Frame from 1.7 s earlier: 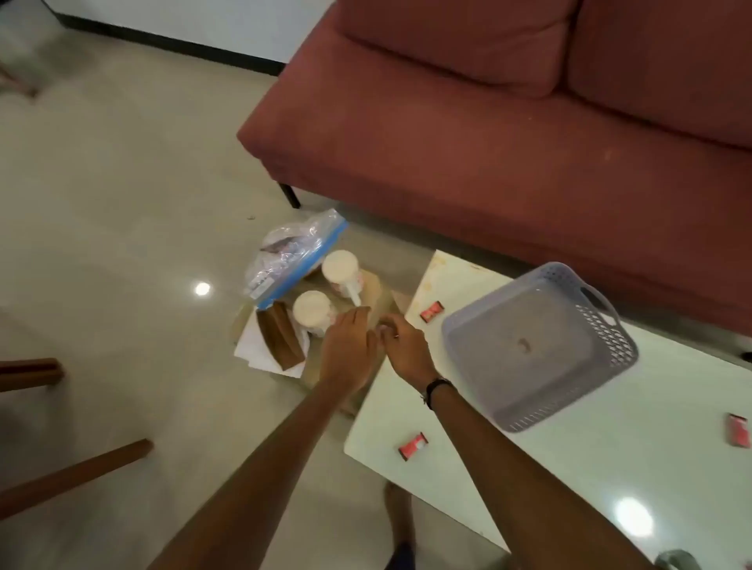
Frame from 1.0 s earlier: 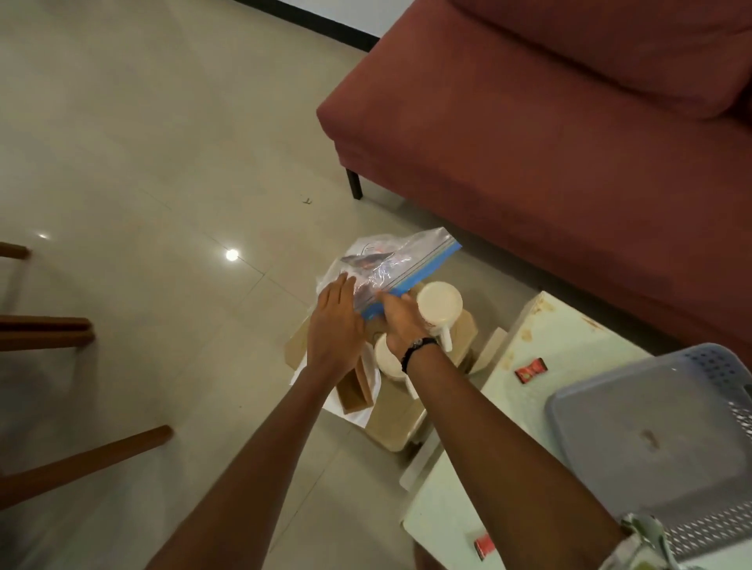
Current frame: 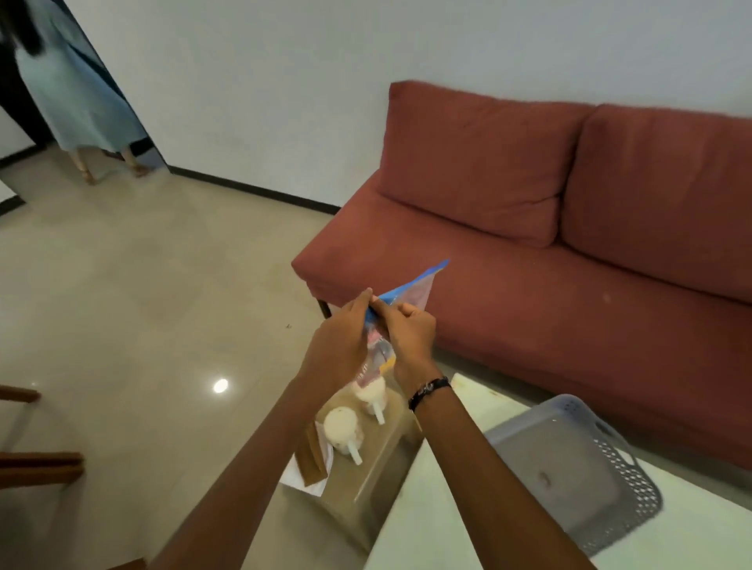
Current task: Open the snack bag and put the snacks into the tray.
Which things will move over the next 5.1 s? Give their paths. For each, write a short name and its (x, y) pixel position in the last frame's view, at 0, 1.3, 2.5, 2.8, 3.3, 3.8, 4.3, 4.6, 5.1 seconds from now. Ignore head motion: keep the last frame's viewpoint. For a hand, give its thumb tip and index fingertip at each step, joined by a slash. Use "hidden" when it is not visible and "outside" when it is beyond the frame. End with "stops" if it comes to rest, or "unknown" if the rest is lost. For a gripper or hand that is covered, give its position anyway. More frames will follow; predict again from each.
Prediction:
clear zip bag with blue seal: (394, 320) hidden outside outside outside outside outside outside outside
left hand: (369, 316)/(373, 288) outside outside outside outside outside outside outside outside
right hand: (370, 301)/(378, 320) outside outside outside outside outside outside outside outside

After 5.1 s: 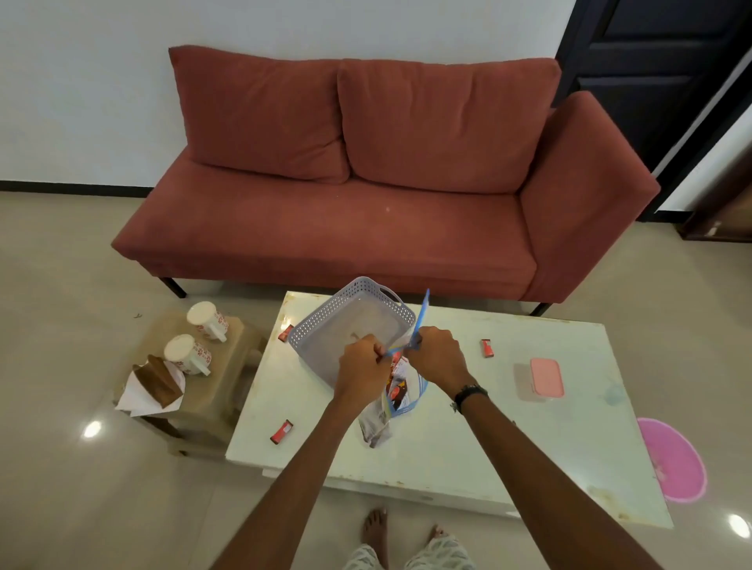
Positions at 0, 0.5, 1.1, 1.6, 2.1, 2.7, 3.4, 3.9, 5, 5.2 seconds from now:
clear zip bag with blue seal: (397, 383) (393, 387) (383, 387) (385, 411) (425, 421) (351, 385) (331, 307) (344, 302) (357, 312) (354, 317)
red and yellow snack packet: (397, 367) (385, 370) (373, 369) (373, 386) (361, 372) (348, 355) (369, 272) (366, 291) (360, 274) (360, 274)
brown salted peanuts packet: (398, 393) (396, 403) (382, 417) (383, 438) hidden hidden (328, 306) (330, 294) (353, 335) (347, 337)
left hand: (387, 353)/(383, 359) (373, 344)/(369, 342) (348, 338)/(343, 345) (363, 353)/(358, 366) (374, 359)/(371, 373) (307, 327)/(315, 346) (293, 283)/(303, 296) (312, 285)/(323, 293) (329, 304)/(340, 304) (325, 307)/(334, 307)
right hand: (407, 348)/(414, 350) (413, 355)/(415, 357) (409, 349)/(412, 346) (395, 395)/(398, 403) (384, 391)/(389, 393) (353, 334)/(361, 337) (372, 262)/(380, 266) (370, 283)/(372, 285) (356, 324)/(361, 327) (352, 327)/(352, 331)

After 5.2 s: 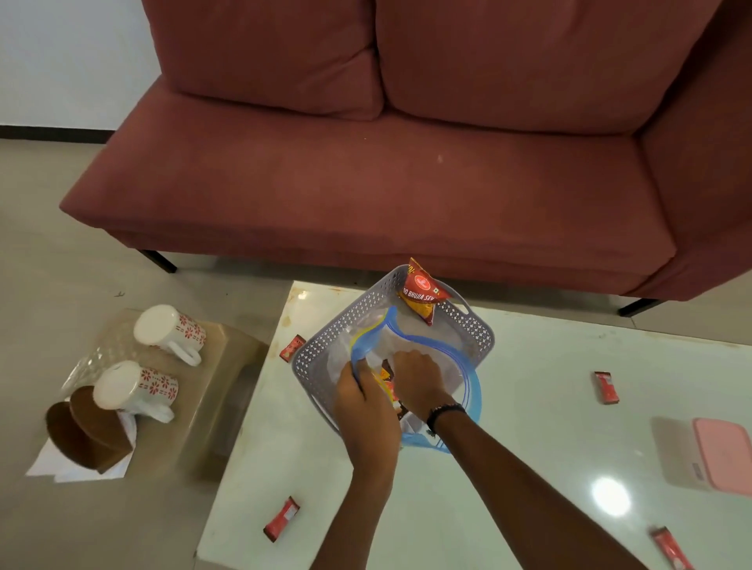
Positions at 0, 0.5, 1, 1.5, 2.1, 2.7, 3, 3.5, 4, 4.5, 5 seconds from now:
clear zip bag with blue seal: (414, 378) (397, 356) (404, 348) (416, 350) (408, 364) (379, 368) (381, 365) (370, 367) (378, 368) (416, 331) (542, 355)
brown salted peanuts packet: (391, 390) (412, 302) (457, 318) (460, 325) stops
yellow and maroon snack packet with purple stripe: hidden hidden (393, 378) (397, 372) (385, 370) (374, 368) (401, 295) (429, 314) (426, 325) stops
left hand: (355, 356)/(372, 354) (341, 327)/(346, 336) (361, 326)/(356, 331) (372, 326)/(374, 330) (366, 355)/(365, 347) (336, 352)/(334, 351) (327, 344)/(323, 345) (323, 354)/(309, 358) (331, 350)/(321, 354) (359, 320)/(362, 319) (523, 333)/(445, 299)
right hand: (397, 364)/(397, 367) (439, 272)/(448, 277) (466, 295)/(469, 292) (481, 274)/(478, 269) (355, 384)/(360, 391) (364, 339)/(359, 340) (417, 264)/(431, 259) (439, 281)/(416, 294) (436, 305)/(417, 302) (433, 409)/(453, 339) (714, 349)/(705, 337)

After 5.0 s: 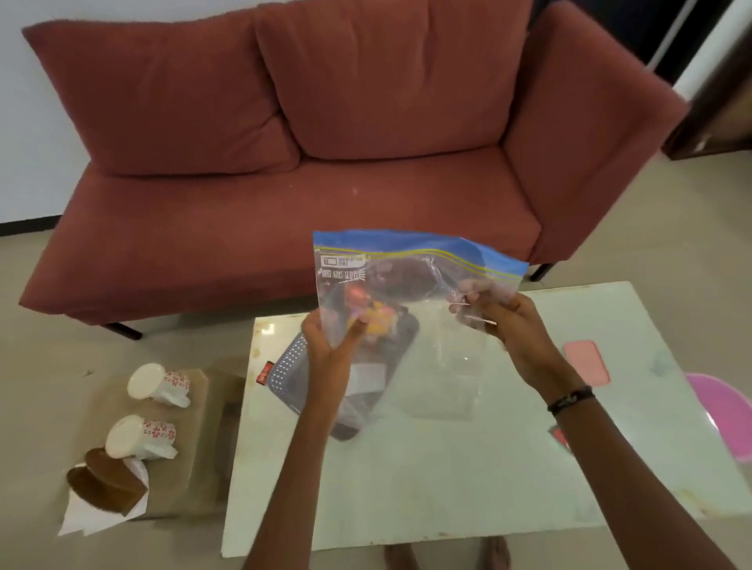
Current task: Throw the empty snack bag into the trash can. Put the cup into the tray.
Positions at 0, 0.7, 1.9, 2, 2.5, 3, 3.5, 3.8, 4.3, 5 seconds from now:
clear zip bag with blue seal: (411, 323) (695, 391) (683, 409) (676, 411) (693, 414) (711, 423) (711, 423) (711, 423) hidden hidden
left hand: (373, 313)/(342, 305) (633, 344)/(648, 340) (703, 424)/(704, 411) (699, 426)/(696, 413) (717, 406)/(713, 397) (737, 350)/(732, 337) (609, 369)/(601, 354) (511, 391)/(508, 374) (328, 427)/(325, 418) (162, 452)/(158, 449)
right hand: (470, 297)/(459, 293) outside (737, 423)/(725, 402) (717, 431)/(709, 417) (726, 406)/(718, 403) outside/(747, 342) (662, 352)/(644, 349) (557, 372)/(543, 370) (372, 390)/(367, 393) (174, 400)/(174, 390)

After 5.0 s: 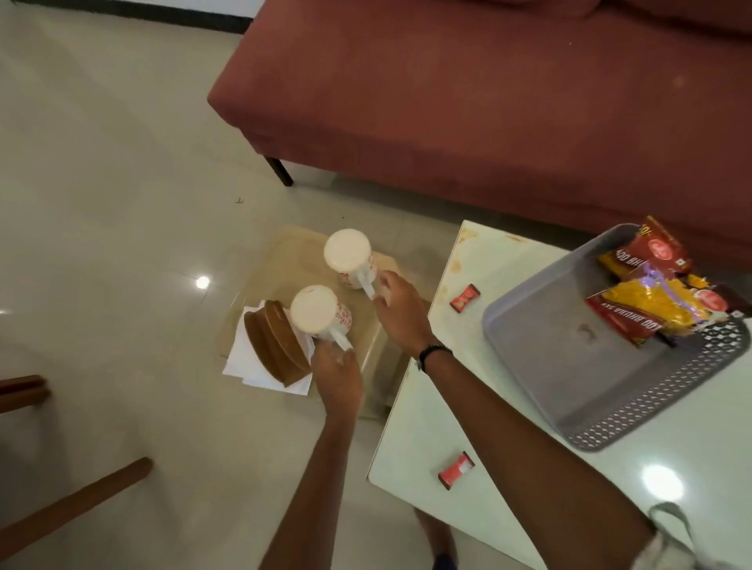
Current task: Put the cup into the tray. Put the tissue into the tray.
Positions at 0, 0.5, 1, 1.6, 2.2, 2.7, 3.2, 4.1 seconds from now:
white mug with red flowers: (321, 314) (319, 309) (450, 290) (592, 310) (587, 306) stops
white mug with red flowers: (351, 257) (352, 260) (530, 297) (638, 352) (627, 355) stops
brown wooden tissue holder: (276, 343) (276, 343) (276, 343) (276, 343) (276, 343) (276, 343) (275, 342) (439, 332)
left hand: (352, 350)/(345, 343) (351, 337)/(342, 331) (450, 338)/(454, 333) (567, 336)/(568, 331) (556, 342)/(561, 330) (479, 354)/(482, 333) (277, 364)/(256, 350) (449, 356)/(423, 322)
right hand: (380, 295)/(377, 280) (362, 293)/(358, 288) (508, 343)/(506, 355) (602, 379)/(596, 376) (589, 376)/(586, 369) (535, 385)/(538, 370) (292, 350)/(296, 338) (461, 346)/(455, 348)

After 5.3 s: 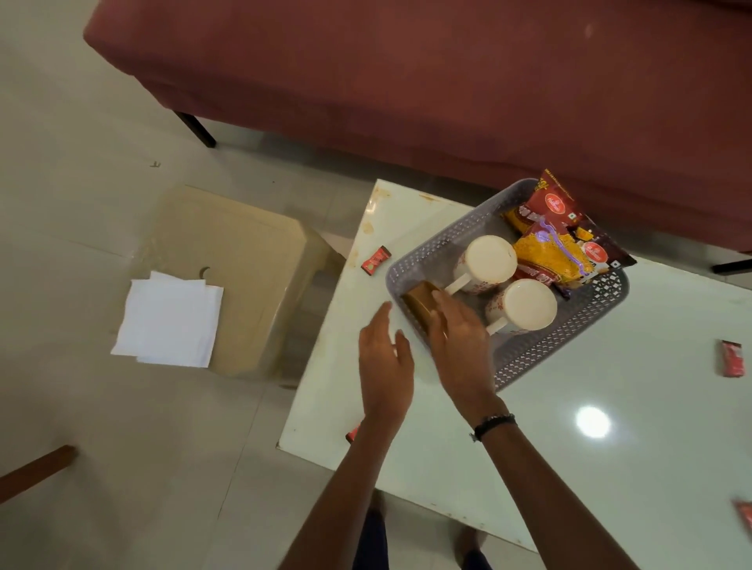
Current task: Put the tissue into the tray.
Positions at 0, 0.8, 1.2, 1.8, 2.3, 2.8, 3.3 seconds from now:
brown wooden tissue holder: (425, 307) (436, 321) stops
white paper tissues: (169, 321) (168, 314) (192, 325) (419, 336) (579, 385) (574, 402) (541, 390)
left hand: (402, 327)/(388, 303) (186, 334)/(173, 310) (192, 330)/(186, 308) (334, 313)/(388, 316) (577, 387)/(556, 355) (579, 408)/(558, 372) (548, 400)/(528, 367)
right hand: (435, 312)/(436, 294) (187, 318)/(210, 307) (208, 313)/(211, 311) (437, 330)/(430, 319) (647, 367)/(676, 320) (642, 364)/(637, 361) (585, 402)/(585, 366)

